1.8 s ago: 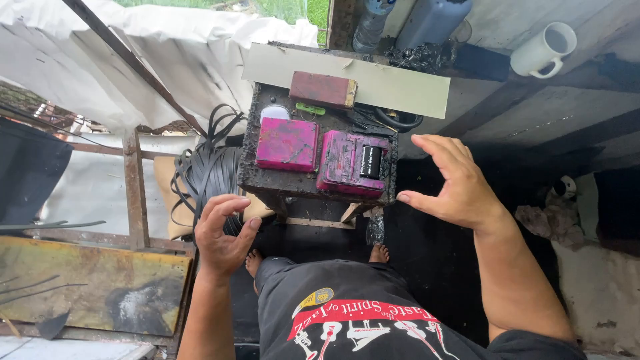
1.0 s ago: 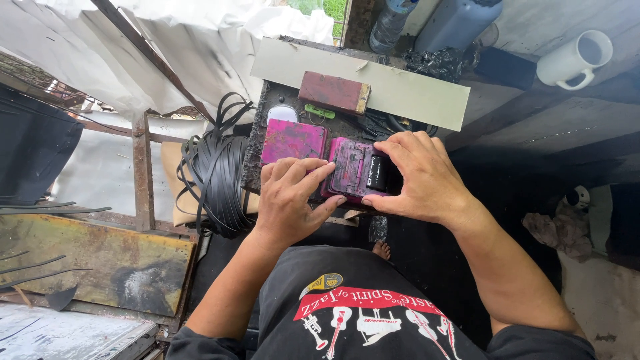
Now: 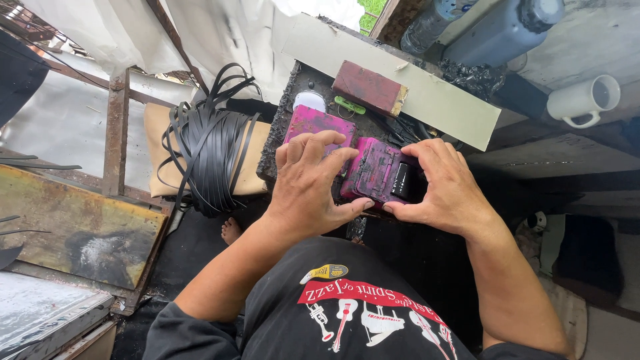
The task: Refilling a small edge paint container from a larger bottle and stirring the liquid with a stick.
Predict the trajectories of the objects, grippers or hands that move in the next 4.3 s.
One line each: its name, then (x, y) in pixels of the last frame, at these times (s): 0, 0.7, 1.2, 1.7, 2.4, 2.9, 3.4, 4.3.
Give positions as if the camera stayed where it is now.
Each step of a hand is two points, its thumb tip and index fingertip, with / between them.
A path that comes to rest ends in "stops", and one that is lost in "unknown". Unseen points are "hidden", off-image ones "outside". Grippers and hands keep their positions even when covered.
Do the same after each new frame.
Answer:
square pink lid: (320, 125) (320, 125) (320, 125) (320, 125) (323, 143) (318, 64) (348, 80) (348, 80)
pink inner cover with two prongs: (376, 170) (391, 174) (390, 171) (388, 172) (388, 173) (388, 172) (389, 175) (394, 177)
left hand: (362, 202)/(355, 156) (361, 205)/(387, 169) (357, 212)/(383, 130) (353, 211)/(375, 125) (317, 179)/(334, 97) (319, 106)/(327, 21) (352, 122)/(368, 55) (359, 216)/(371, 116)

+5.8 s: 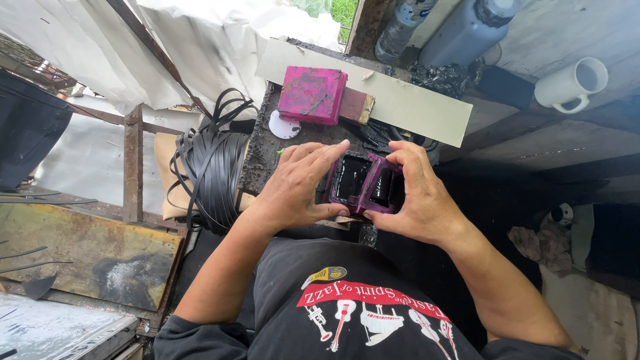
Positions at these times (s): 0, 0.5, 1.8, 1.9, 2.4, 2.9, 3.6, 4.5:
pink inner cover with two prongs: (371, 184) (397, 142) (336, 159) (341, 162) (341, 168) (326, 160) (332, 153) (361, 164)
thin stirring stick: hidden hidden hidden hidden hidden hidden (420, 146) (387, 155)
left hand: (345, 215)/(345, 145) (342, 226)/(332, 130) (322, 161)/(332, 133) (330, 163)/(340, 142) (325, 155)/(331, 154) (304, 147)/(312, 146) (316, 140)/(322, 140) (362, 148)/(366, 148)
right hand: (368, 216)/(387, 160) (391, 185)/(411, 120) (354, 173)/(356, 154) (363, 175)/(362, 161) (392, 128)/(393, 133) (391, 132)/(393, 142) (433, 148)/(424, 140) (404, 162)/(399, 165)

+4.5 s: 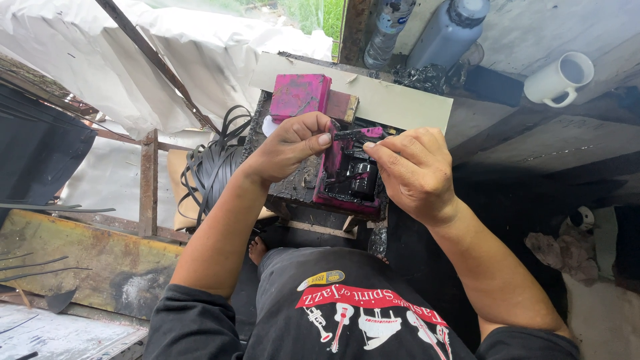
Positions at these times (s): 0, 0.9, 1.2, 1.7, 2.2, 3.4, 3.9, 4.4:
pink inner cover with two prongs: (337, 153) (333, 150) (329, 149) (324, 157) (339, 180) (328, 179) (337, 202) (341, 210)
thin stirring stick: (358, 142) (343, 170) (349, 169) (351, 184) (337, 194) (346, 184) (361, 177) (333, 188)
left hand: (336, 138)/(341, 139) (331, 134)/(337, 138) (326, 135)/(331, 135) (311, 149)/(314, 150) (325, 170)/(328, 171) (317, 170)/(321, 172) (318, 198)/(330, 205) (325, 210)/(338, 217)
right hand: (375, 149)/(369, 151) (361, 158)/(354, 164) (369, 161)/(362, 166) (367, 193)/(360, 191) (358, 202)/(349, 200) (368, 189)/(360, 188) (388, 179)/(374, 177) (359, 172)/(354, 176)

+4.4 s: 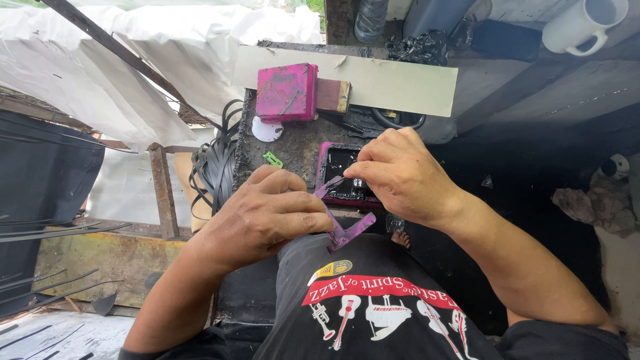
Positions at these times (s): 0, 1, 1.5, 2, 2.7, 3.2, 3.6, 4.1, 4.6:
pink inner cover with two prongs: (339, 222) (299, 177) (271, 160) (251, 152) stops
thin stirring stick: (337, 182) (345, 201) (366, 202) (393, 155) (370, 142) (392, 152) stops
large blue-grey paint bottle: (436, 15) (436, 15) (436, 15) (436, 15) (436, 15) (436, 15) (436, 15) (436, 15) outside
left hand: (322, 223)/(337, 227) (277, 174)/(283, 178) (244, 153)/(251, 152) (242, 145)/(242, 129) (235, 150)/(230, 131) (209, 168)/(203, 149) (196, 202)/(187, 187) (198, 211)/(189, 197) (198, 218)/(188, 203)
right hand: (358, 169)/(353, 175) (365, 209)/(357, 209) (387, 210)/(375, 208) (409, 163)/(399, 154) (393, 145)/(380, 144) (510, 33)/(533, 6) (466, 36)/(464, 46) (481, 28)/(486, 36) outside

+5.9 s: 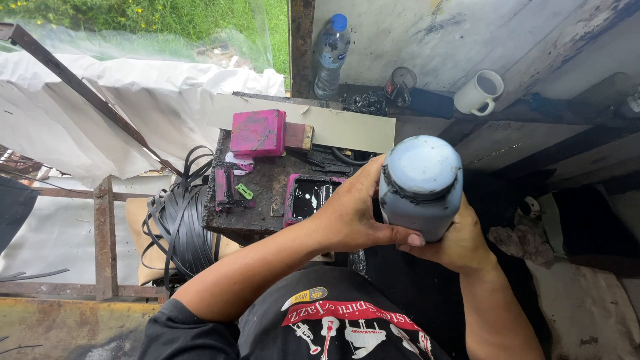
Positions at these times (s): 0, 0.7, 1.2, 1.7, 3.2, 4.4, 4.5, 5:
large blue-grey paint bottle: (420, 200) (405, 202) (398, 191) (389, 191) (385, 181) (384, 180) (385, 180) (393, 172)
round grey bottle cap: (423, 165) (369, 188) (348, 171) (338, 175) (325, 172) (313, 168) (305, 165) (287, 157)
left hand: (418, 241)/(407, 153) (377, 207)/(373, 163) (363, 178)/(353, 129) (348, 179)/(327, 159) (332, 165)/(306, 169) (316, 152)/(297, 176) (313, 151)/(276, 181) (288, 166)/(275, 163)
right hand: (396, 244)/(426, 181) (394, 239)/(416, 178) (394, 220)/(423, 169) (388, 220)/(419, 170) (385, 209)/(415, 161) (383, 207)/(409, 159) (396, 196)/(415, 159) (405, 176)/(401, 152)

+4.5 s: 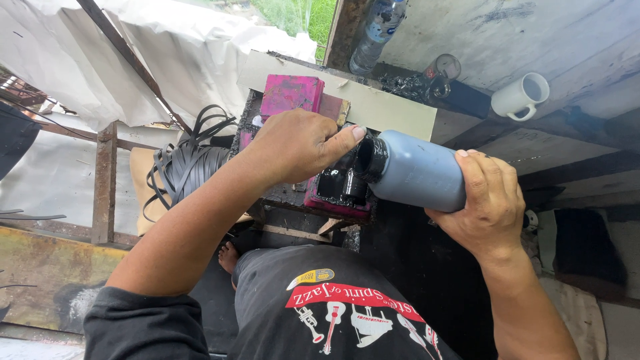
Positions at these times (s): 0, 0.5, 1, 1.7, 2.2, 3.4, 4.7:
large blue-grey paint bottle: (420, 172) (432, 166) (419, 149) (415, 145) (416, 145) (415, 153) (407, 189)
round grey bottle cap: (346, 143) (327, 132) (304, 141) (300, 146) (307, 146) (318, 154) (355, 168)
left hand: (360, 130)/(311, 156) (334, 141)/(313, 136) (309, 154)/(296, 139) (304, 160)/(294, 140) (309, 163)/(300, 135) (320, 180)/(314, 126) (351, 195)/(358, 142)
right hand: (429, 191)/(464, 155) (452, 172)/(457, 146) (446, 131)/(426, 129) (438, 124)/(418, 126) (443, 130)/(424, 126) (457, 150)/(429, 132) (410, 208)/(446, 171)

